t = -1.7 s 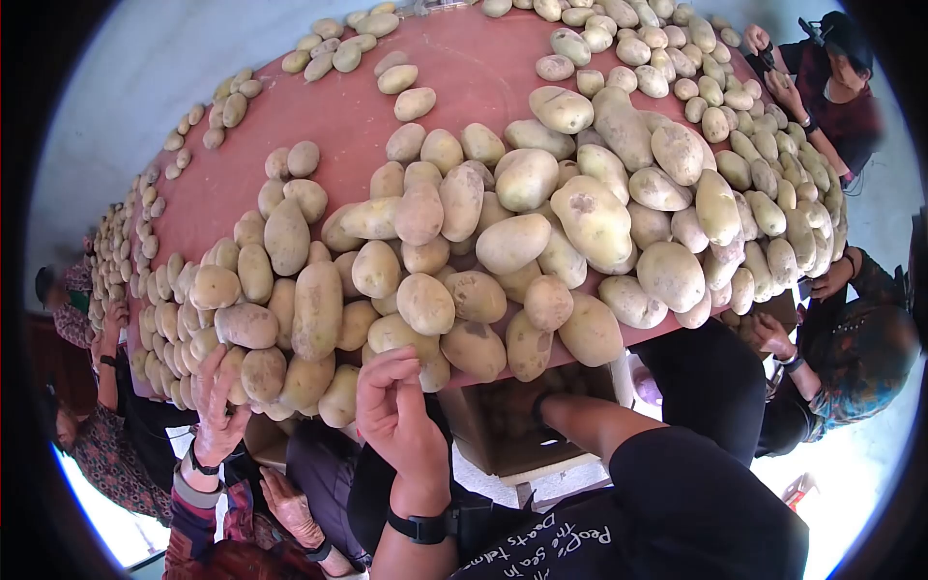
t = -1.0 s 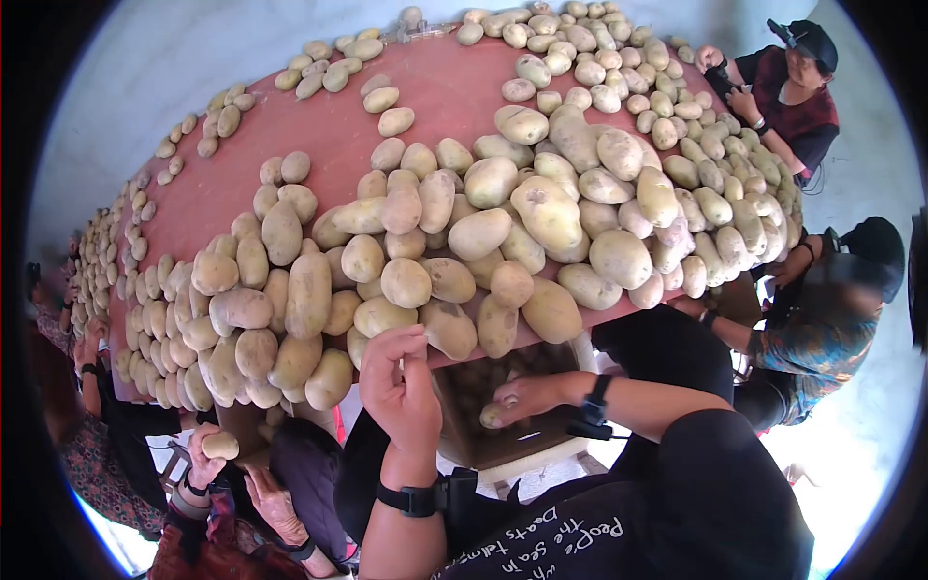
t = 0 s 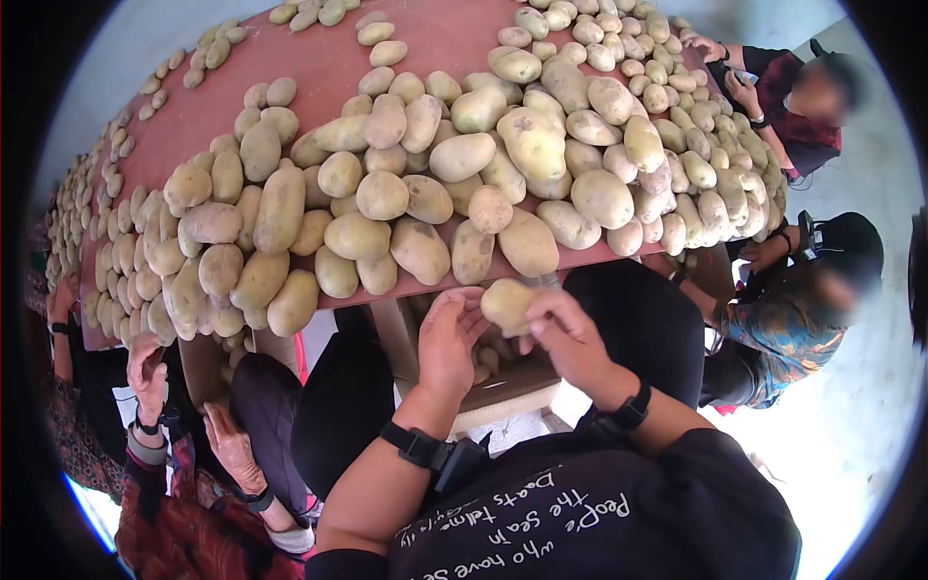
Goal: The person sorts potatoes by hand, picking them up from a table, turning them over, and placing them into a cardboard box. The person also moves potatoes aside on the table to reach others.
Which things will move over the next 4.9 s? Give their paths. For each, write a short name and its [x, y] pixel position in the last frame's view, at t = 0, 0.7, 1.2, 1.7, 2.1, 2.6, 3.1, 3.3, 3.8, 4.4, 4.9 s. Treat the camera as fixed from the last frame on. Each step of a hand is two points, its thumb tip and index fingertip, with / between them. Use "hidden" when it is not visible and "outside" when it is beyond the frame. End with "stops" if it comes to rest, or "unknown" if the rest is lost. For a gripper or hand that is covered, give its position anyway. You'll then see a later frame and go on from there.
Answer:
oval tan potato: [508, 303] [535, 205] stops
oblong yellow potato: [519, 328] [473, 372] hidden hidden hidden hidden hidden hidden hidden hidden hidden
large pinkish oval potato: hidden hidden hidden hidden [477, 335] [382, 167] stops
pale yellow kidney-shaped potato: hidden hidden hidden hidden [518, 366] [471, 207] [452, 235] [454, 237] [470, 224] [500, 222] [481, 215]
left hand: [459, 298]/[478, 291] [371, 277]/[392, 267] [383, 272]/[398, 264] [407, 269]/[421, 254] [407, 272]/[416, 255] [410, 270]/[415, 256] [441, 295]/[419, 253] [438, 290]/[416, 246] [433, 282]/[415, 234] [442, 292]/[411, 233] [440, 299]/[410, 246]
right hand: [535, 326]/[527, 313] [486, 363]/[474, 358] [449, 363]/[450, 352] [466, 364]/[451, 352] [505, 358]/[464, 307] [465, 211]/[463, 170] [460, 259]/[438, 228] [466, 259]/[449, 228] [477, 251]/[478, 208] [490, 229]/[482, 181] [471, 230]/[446, 206]

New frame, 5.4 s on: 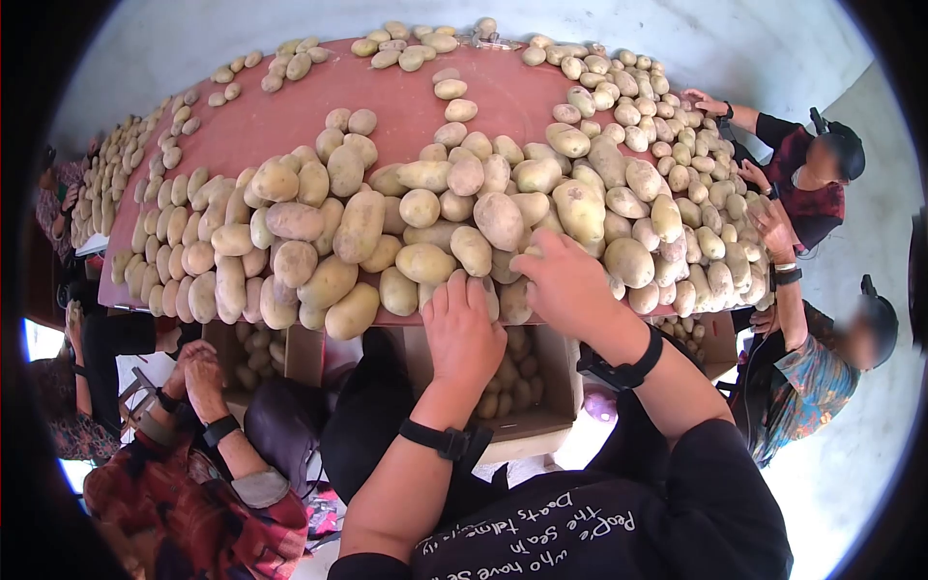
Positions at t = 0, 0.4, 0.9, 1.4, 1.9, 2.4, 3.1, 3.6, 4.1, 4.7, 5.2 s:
pale yellow kidney-shaped potato: [528, 252] [517, 244] [416, 233] [405, 231] stops
small round yellow potato: hidden hidden hidden hidden hidden hidden hidden hidden [515, 352] [549, 225] [549, 225]
blotchy brownish potato: hidden hidden hidden hidden hidden hidden hidden hidden [534, 388] [554, 320] [458, 216]
left hand: [494, 326]/[477, 281] [490, 322]/[474, 282] [489, 325]/[476, 279] [459, 294]/[453, 290] [404, 270]/[407, 266] [418, 267]/[421, 261] [441, 266]/[443, 261] [443, 268]/[446, 263] [414, 278]/[418, 272] stops
right hand: [538, 287]/[523, 266] [508, 263]/[498, 211] [440, 248]/[407, 231] [482, 263]/[455, 257] [527, 382]/[525, 378] [509, 384]/[509, 386] [490, 375]/[488, 374] [496, 376]/[493, 374] [528, 370]/[509, 343] [567, 303]/[545, 296] [473, 245]/[472, 199]

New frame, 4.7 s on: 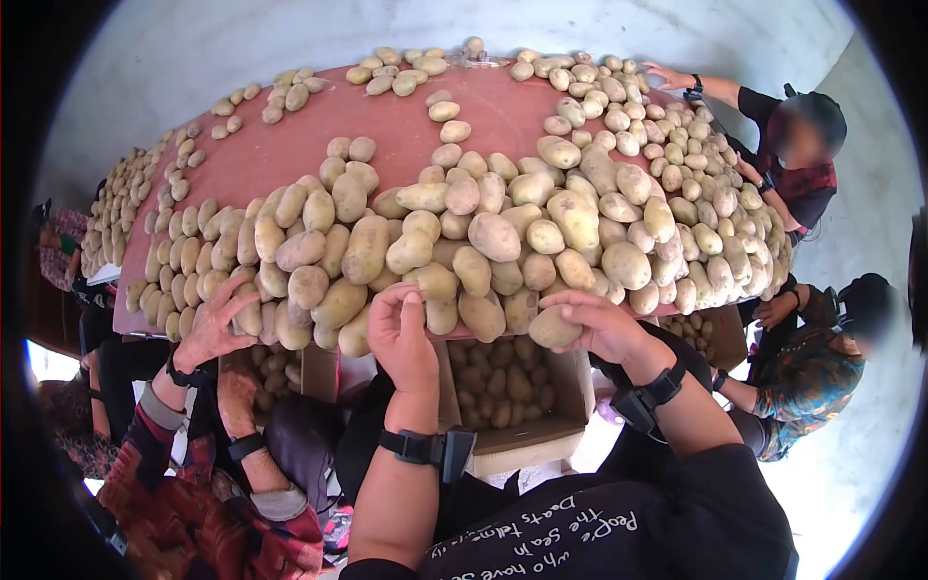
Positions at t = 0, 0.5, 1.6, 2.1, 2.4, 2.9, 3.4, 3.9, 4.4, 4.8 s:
blotchy brownish potato: [555, 326] [457, 234] [445, 246] stops
large pale tan potato: hidden hidden hidden hidden hidden hidden hidden [584, 302] [629, 188] [629, 188]
small pale yellow potato: hidden hidden hidden hidden hidden hidden hidden [621, 344] [638, 258] [594, 166]
right hand: [565, 309]/[544, 304] [472, 261]/[468, 218] [502, 414]/[493, 408] [484, 405]/[475, 397] [476, 397]/[468, 387] [471, 394]/[463, 382] [501, 395]/[489, 384] [627, 315]/[598, 284] [666, 233]/[654, 219] [598, 162]/[593, 149]

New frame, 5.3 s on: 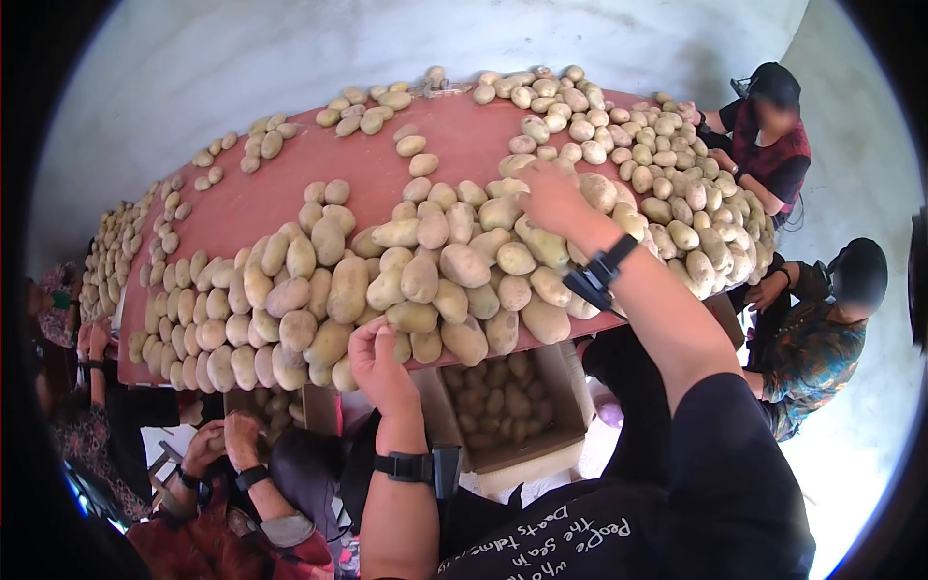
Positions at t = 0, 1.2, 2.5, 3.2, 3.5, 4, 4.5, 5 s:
long pale potato: hidden hidden hidden hidden hidden hidden [488, 429] [375, 236]
left hand: [384, 329]/[383, 324] [425, 351]/[410, 324] [464, 453]/[481, 436] [342, 508]/[379, 457] [346, 498]/[382, 454] [351, 497]/[392, 453] [357, 506]/[405, 453] [355, 513]/[401, 459]
right hand: [526, 195]/[516, 177] [640, 309]/[625, 300] [556, 451]/[553, 452] [511, 352]/[521, 333] [491, 324]/[501, 307] [492, 345]/[497, 327] [495, 437]/[493, 430] [380, 233]/[363, 237]

